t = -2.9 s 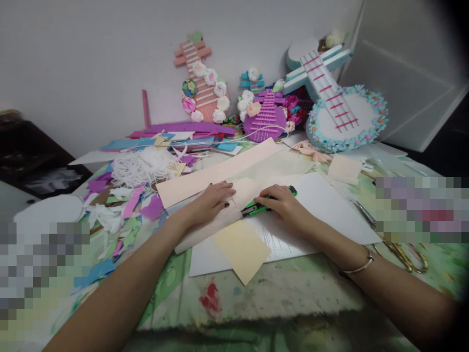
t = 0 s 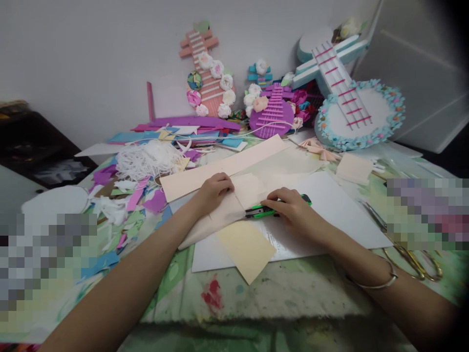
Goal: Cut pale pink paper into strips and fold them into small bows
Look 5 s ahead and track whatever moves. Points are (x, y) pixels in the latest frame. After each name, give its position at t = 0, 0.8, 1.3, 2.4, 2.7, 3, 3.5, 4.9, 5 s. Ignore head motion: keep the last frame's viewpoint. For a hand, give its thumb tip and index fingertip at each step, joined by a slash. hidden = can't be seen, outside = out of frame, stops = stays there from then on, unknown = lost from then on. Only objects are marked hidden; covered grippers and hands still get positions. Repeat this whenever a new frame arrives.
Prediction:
green utility knife: (272, 207) (273, 208) (272, 208) (270, 208) (263, 209) (267, 207) (262, 211) stops
right hand: (280, 209)/(259, 207) (282, 207)/(261, 205) (279, 208)/(260, 205) (279, 210)/(258, 206) (272, 209)/(253, 206) (275, 207)/(256, 205) (270, 211)/(250, 208) stops

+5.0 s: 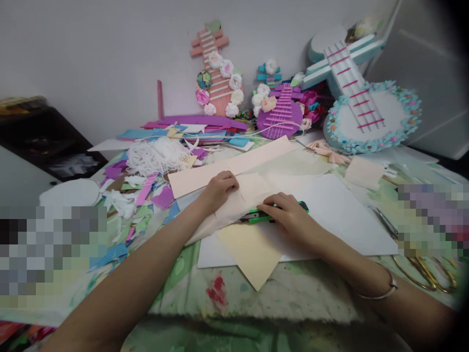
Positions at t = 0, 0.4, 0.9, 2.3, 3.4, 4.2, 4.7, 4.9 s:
green utility knife: (267, 213) (270, 213) (267, 215) (262, 220) (258, 223) (266, 225) (273, 226) (273, 226)
large pale pink paper sheet: (248, 185) (247, 184) (248, 185) (247, 186) (248, 188) (245, 185) (258, 174) (267, 168)
small pale pink paper square: hidden hidden hidden hidden hidden (254, 189) (227, 195) (230, 192)
left hand: (232, 185)/(238, 191) (231, 185)/(238, 191) (232, 185)/(237, 191) (231, 186)/(237, 191) (232, 186)/(237, 192) (222, 187)/(225, 177) (226, 182)/(224, 170) (228, 179)/(225, 171)
right hand: (275, 214)/(257, 209) (280, 213)/(260, 209) (275, 214)/(257, 211) (270, 220)/(252, 215) (273, 225)/(252, 219) (283, 228)/(263, 221) (257, 206)/(248, 199) (249, 208)/(252, 213)

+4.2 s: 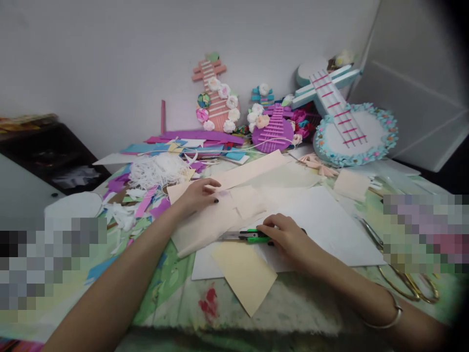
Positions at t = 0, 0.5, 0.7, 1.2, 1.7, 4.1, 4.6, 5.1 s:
large pale pink paper sheet: (240, 197) (255, 185) (236, 201) stops
small pale pink paper square: (248, 201) (221, 208) (224, 204) (241, 200) (244, 205) (354, 183) stops
left hand: (217, 199)/(221, 189) (220, 195)/(220, 184) (222, 193)/(220, 184) (238, 187)/(236, 183) (245, 193)/(244, 189) unknown
right hand: (275, 239)/(256, 232) (249, 218)/(241, 211) (241, 220)/(245, 224) (256, 203)/(257, 211) (257, 208)/(262, 215) (309, 241)/(296, 226) (283, 249)/(271, 233) (278, 239)/(268, 232)

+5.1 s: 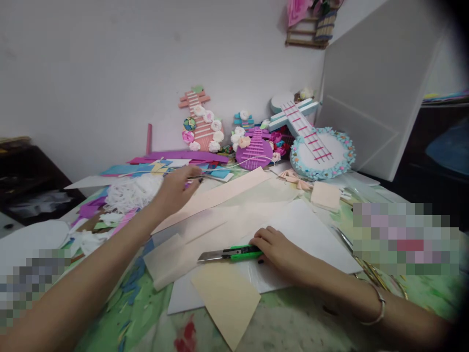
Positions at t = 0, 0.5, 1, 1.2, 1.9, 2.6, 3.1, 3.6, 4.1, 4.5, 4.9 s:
green utility knife: (240, 253) (259, 226) (273, 217) (267, 223) (263, 219) (254, 228) (245, 239) (244, 240) (240, 241) stops
large pale pink paper sheet: (218, 218) (223, 217) (232, 213) (226, 217) (227, 219) (225, 223) (219, 226) stops
right hand: (262, 256)/(251, 250) (278, 239)/(266, 231) (278, 225)/(276, 224) (273, 231)/(269, 224) (274, 226)/(273, 226) (268, 238)/(265, 230) (259, 240)/(248, 236) (256, 242)/(243, 236) (257, 239)/(240, 234) stops

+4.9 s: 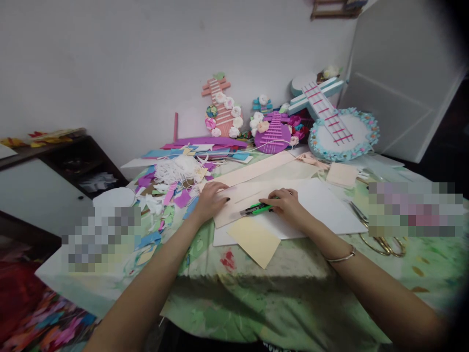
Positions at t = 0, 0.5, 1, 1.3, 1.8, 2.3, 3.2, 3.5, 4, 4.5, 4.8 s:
left hand: (226, 199)/(228, 189) (230, 204)/(238, 198) (231, 202)/(233, 201) stops
right hand: (274, 205)/(260, 202) (275, 205)/(261, 201) (276, 201)/(264, 198) (273, 200)/(262, 198) (274, 202)/(260, 201) (283, 206)/(266, 203) (280, 208)/(262, 205) (283, 210)/(266, 205) (274, 211)/(257, 207) stops

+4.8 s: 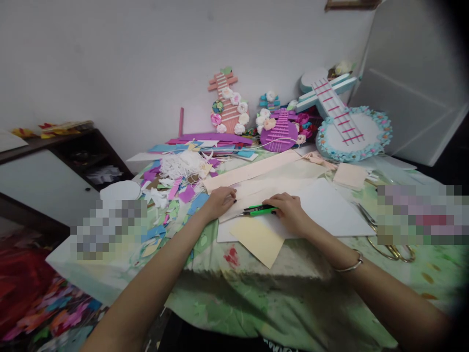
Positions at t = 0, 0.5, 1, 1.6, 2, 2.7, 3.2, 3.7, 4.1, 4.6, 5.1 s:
left hand: (232, 200)/(235, 200) (232, 200)/(235, 200) (232, 200)/(235, 200) (232, 200)/(235, 200) (233, 201)/(235, 199) (236, 204)/(236, 200) (237, 203)/(236, 200) (228, 197)/(225, 191) (222, 199)/(220, 196) (224, 198)/(223, 199) (224, 200)/(233, 200)
right hand: (280, 210)/(262, 206) (274, 209)/(258, 206) (275, 210)/(259, 207) (275, 213)/(258, 209) (275, 216)/(258, 211) (273, 215)/(256, 212) (278, 215)/(260, 210) (277, 217)/(259, 211) (277, 218)/(259, 211) (274, 216)/(256, 210) (271, 215)/(253, 210)

